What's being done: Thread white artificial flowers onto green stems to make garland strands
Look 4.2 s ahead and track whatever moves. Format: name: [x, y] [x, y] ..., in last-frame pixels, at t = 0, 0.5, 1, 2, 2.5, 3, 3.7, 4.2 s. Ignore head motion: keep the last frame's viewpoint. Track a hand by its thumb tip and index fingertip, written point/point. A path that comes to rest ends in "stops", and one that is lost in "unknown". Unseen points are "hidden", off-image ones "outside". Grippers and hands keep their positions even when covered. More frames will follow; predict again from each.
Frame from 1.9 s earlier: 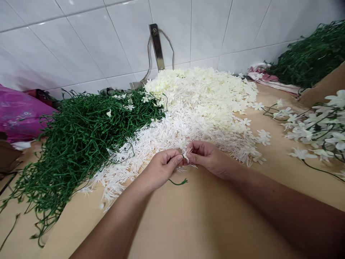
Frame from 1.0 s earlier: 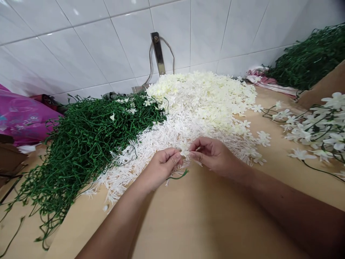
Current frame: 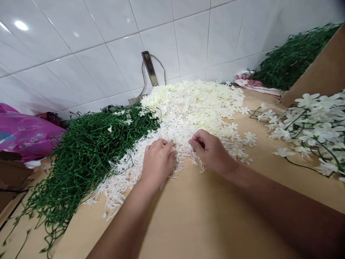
thin green stem: hidden hidden hidden hidden hidden hidden [150, 152] [171, 176]
white artificial flower: hidden hidden hidden [182, 148] [184, 150] [186, 149] [174, 162] [179, 155]
left hand: [172, 151]/[175, 147] [173, 150]/[176, 150] [179, 143]/[176, 142] [182, 148]/[178, 145] [186, 149]/[183, 148] [173, 155]/[172, 156] [143, 145]/[145, 140] [175, 160]/[173, 163]
right hand: [191, 142]/[194, 146] [187, 148]/[188, 146] [189, 142]/[191, 144] [190, 147]/[189, 149] [189, 148]/[188, 149] [187, 150]/[188, 149] [174, 166]/[179, 164] [179, 156]/[182, 157]

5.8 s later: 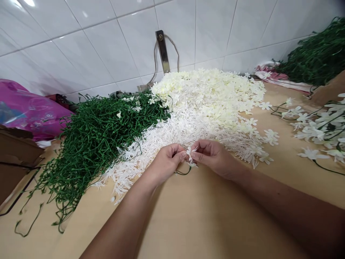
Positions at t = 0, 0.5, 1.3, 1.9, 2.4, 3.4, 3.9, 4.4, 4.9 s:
thin green stem: [183, 173] [180, 171] [180, 177] [183, 177] [182, 181] [179, 178] [182, 176] hidden hidden
white artificial flower: [193, 164] [190, 165] [192, 173] [195, 173] [197, 180] [189, 176] [194, 176] hidden hidden
left hand: [189, 153]/[185, 159] [190, 151]/[185, 161] [191, 149]/[186, 162] [192, 152]/[186, 163] [190, 150]/[188, 163] [190, 152]/[186, 164] [188, 147]/[188, 160] [162, 137]/[166, 147] [155, 139]/[157, 146]

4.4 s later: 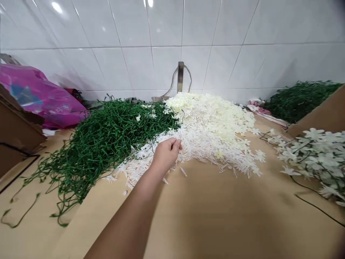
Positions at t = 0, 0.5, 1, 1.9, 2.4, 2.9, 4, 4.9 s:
white artificial flower: hidden hidden hidden [176, 144] [179, 145] [182, 147] [181, 143] [185, 143]
left hand: [180, 141]/[181, 150] [173, 142]/[172, 148] [173, 150]/[173, 152] [177, 145]/[176, 145] [180, 147]/[178, 146] [185, 147]/[182, 145] [184, 142]/[180, 146] [147, 143]/[144, 145]

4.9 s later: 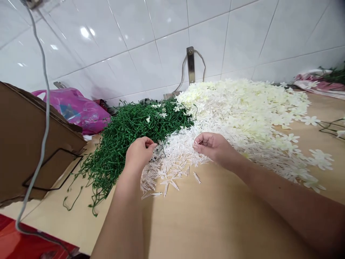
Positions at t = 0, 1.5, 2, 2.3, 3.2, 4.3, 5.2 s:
thin green stem: hidden [184, 166] [186, 172] [182, 174] [182, 170] [184, 172] [184, 173]
left hand: [157, 145]/[155, 147] [183, 144]/[186, 146] [192, 152]/[192, 156] [193, 151]/[193, 157] [195, 149]/[191, 156] [196, 151]/[195, 157] [197, 151]/[196, 158]
right hand: [193, 148]/[196, 149] [196, 143]/[199, 143] [193, 150]/[196, 150] [196, 147]/[200, 147] [196, 149]/[200, 148] [195, 150]/[200, 151] [198, 147]/[203, 149]

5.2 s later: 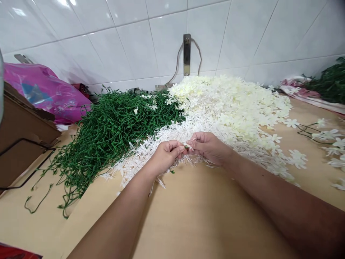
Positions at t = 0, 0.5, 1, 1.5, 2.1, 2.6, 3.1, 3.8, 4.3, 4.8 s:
white artificial flower: [189, 146] [187, 145] [185, 146] [187, 146] [185, 148] [183, 150] [188, 145] [184, 147] [187, 145] [184, 149]
thin green stem: [171, 170] [164, 171] [167, 170] [171, 172] [169, 170] [168, 171] [173, 169] [171, 174] [177, 169] [167, 173]
right hand: [187, 143]/[193, 146] [187, 141]/[191, 145] [184, 148]/[190, 147] [186, 144]/[192, 147] [185, 149]/[192, 148] [181, 153]/[188, 151] [188, 144]/[191, 147] [185, 147]/[191, 149] [187, 144]/[192, 148] [184, 149]/[190, 152]

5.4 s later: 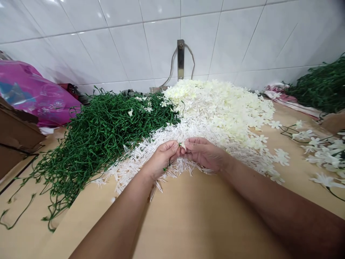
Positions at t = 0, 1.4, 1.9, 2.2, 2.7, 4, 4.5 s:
white artificial flower: [182, 145] [186, 144] [183, 143] [182, 142] [182, 142] [176, 138] hidden
thin green stem: [167, 166] [182, 165] [180, 168] [179, 167] [178, 168] [166, 162] [171, 169]
left hand: [182, 144]/[179, 155] [186, 147]/[185, 149] [184, 146]/[180, 148] [183, 146]/[179, 146] [183, 145]/[179, 146] [174, 139]/[172, 139] [185, 143]/[184, 139]
right hand: [186, 146]/[187, 150] [186, 143]/[189, 147] [186, 146]/[188, 145] [187, 142]/[187, 141] [184, 142]/[186, 145] [189, 138]/[190, 136] [187, 138]/[189, 136]

